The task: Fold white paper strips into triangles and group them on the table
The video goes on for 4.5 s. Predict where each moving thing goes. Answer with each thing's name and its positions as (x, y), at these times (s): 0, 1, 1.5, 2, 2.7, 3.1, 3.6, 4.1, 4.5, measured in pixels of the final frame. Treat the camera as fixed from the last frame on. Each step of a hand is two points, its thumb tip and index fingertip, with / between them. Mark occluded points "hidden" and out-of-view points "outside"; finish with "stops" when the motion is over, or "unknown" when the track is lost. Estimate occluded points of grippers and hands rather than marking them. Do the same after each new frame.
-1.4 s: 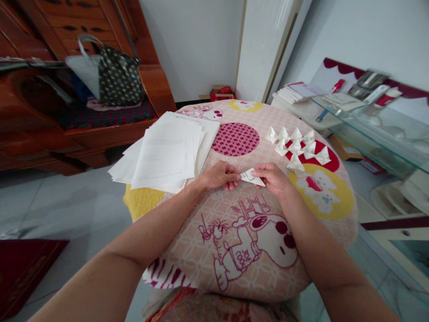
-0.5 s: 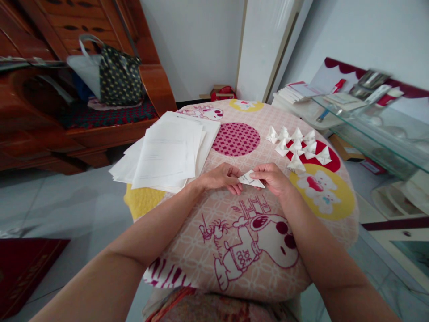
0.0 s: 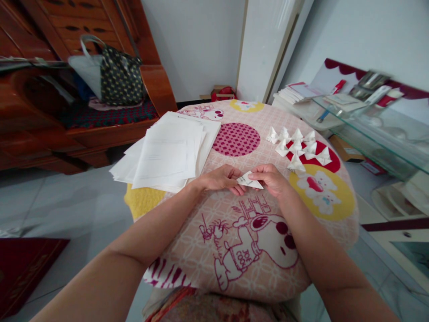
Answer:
small folded white paper piece: (249, 181) (246, 165) (246, 165) (246, 168) (242, 174) (240, 172) (241, 176) (242, 180) (241, 175)
left hand: (246, 189)/(248, 189) (244, 168)/(242, 162) (243, 167)/(239, 163) (245, 162)/(242, 166) (244, 165)/(241, 170) (241, 163)/(239, 170) (243, 167)/(239, 174) (247, 169)/(239, 177) (244, 166)/(239, 173)
right hand: (246, 177)/(250, 180) (247, 167)/(245, 171) (248, 167)/(247, 174) (247, 170)/(244, 174) (249, 171)/(242, 168) (244, 167)/(243, 175) (242, 170)/(243, 177) (242, 171)/(245, 178) (240, 180)/(245, 184)

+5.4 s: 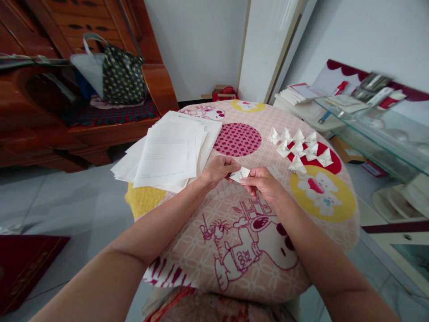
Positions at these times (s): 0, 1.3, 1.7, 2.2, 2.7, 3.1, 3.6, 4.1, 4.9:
small folded white paper piece: (240, 175) (247, 186) stops
left hand: (241, 168)/(238, 173) (242, 187)/(243, 186) (238, 183)/(237, 186) (235, 181)/(235, 185) (234, 180)/(231, 186) (234, 180)/(232, 184) (235, 179)/(241, 178) (237, 181)/(242, 183) (238, 179)/(246, 173)
right hand: (238, 183)/(247, 187) (250, 187)/(244, 187) (251, 185)/(249, 189) (251, 181)/(254, 187) (250, 181)/(253, 185) (250, 181)/(251, 184) (250, 180)/(253, 184) (254, 181)/(253, 181) (244, 180)/(252, 185)

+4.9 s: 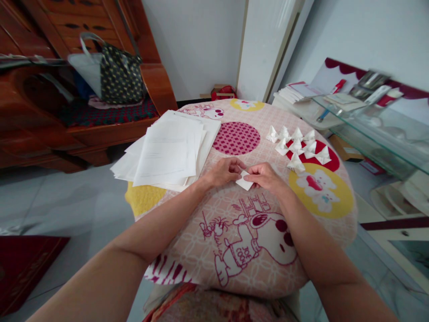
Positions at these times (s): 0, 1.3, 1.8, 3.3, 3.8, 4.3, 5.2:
small folded white paper piece: (245, 181) (246, 169) (248, 171) (241, 181) stops
left hand: (238, 177)/(245, 171) (243, 168)/(240, 167) (240, 173)/(242, 173) (233, 181)/(235, 185) (235, 180)/(229, 183) (233, 181)/(229, 184) (232, 178)/(230, 182)

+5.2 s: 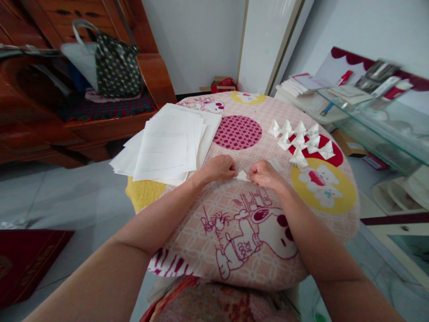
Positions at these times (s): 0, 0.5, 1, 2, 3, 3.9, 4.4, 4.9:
small folded white paper piece: (242, 176) (241, 175) (243, 175) (243, 172) (250, 169) (248, 172) (246, 168) (246, 168)
left hand: (232, 173)/(230, 177) (233, 173)/(231, 174) (236, 174)/(235, 174) (238, 172)/(237, 174) (250, 172)/(239, 177) (250, 174)/(242, 177) (247, 165)/(241, 168) (247, 165)/(242, 165)
right hand: (250, 179)/(250, 182) (245, 178)/(251, 180) (251, 179)/(251, 179) (247, 175)/(253, 183) (253, 174)/(257, 178) (250, 178)/(253, 182) (249, 174)/(247, 173) (250, 173)/(247, 162)

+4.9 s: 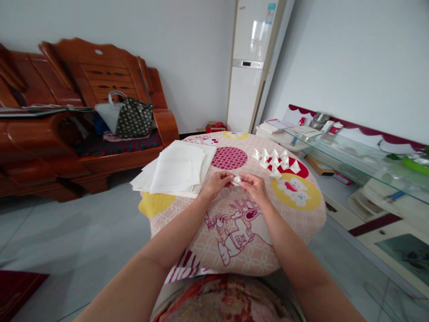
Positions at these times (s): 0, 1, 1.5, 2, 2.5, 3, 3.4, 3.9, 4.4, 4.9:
small folded white paper piece: (237, 181) (238, 188) (239, 183) (240, 186) stops
left hand: (237, 177)/(234, 179) (239, 183)/(237, 184) (235, 174)/(231, 177) (233, 186)/(236, 182) (232, 183)/(237, 182) (234, 185)/(236, 186) stops
right hand: (240, 183)/(238, 177) (240, 184)/(239, 188) (243, 180)/(241, 182) (241, 182)/(240, 185) (242, 182)/(239, 186) (240, 185)/(237, 185) (241, 187)/(241, 187) (244, 184)/(240, 184) (240, 186)/(236, 185) (240, 188)/(236, 186)

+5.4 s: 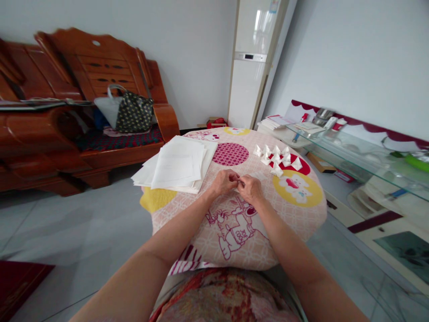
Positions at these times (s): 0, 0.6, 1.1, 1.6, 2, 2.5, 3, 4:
small folded white paper piece: (239, 182) (238, 187) (239, 190) (240, 191) (241, 190) stops
left hand: (236, 184)/(238, 184) (231, 184)/(235, 183) (235, 187)/(240, 187) (234, 187)/(241, 187) (232, 190)/(240, 187) (231, 194)/(239, 187) (232, 196)/(238, 188) (228, 191)/(230, 191)
right hand: (240, 183)/(237, 186) (245, 182)/(242, 185) (243, 188)/(242, 188) (247, 192)/(240, 189) (249, 191)/(241, 188) (249, 192)/(240, 189) (247, 191)/(241, 190) (248, 189)/(244, 192)

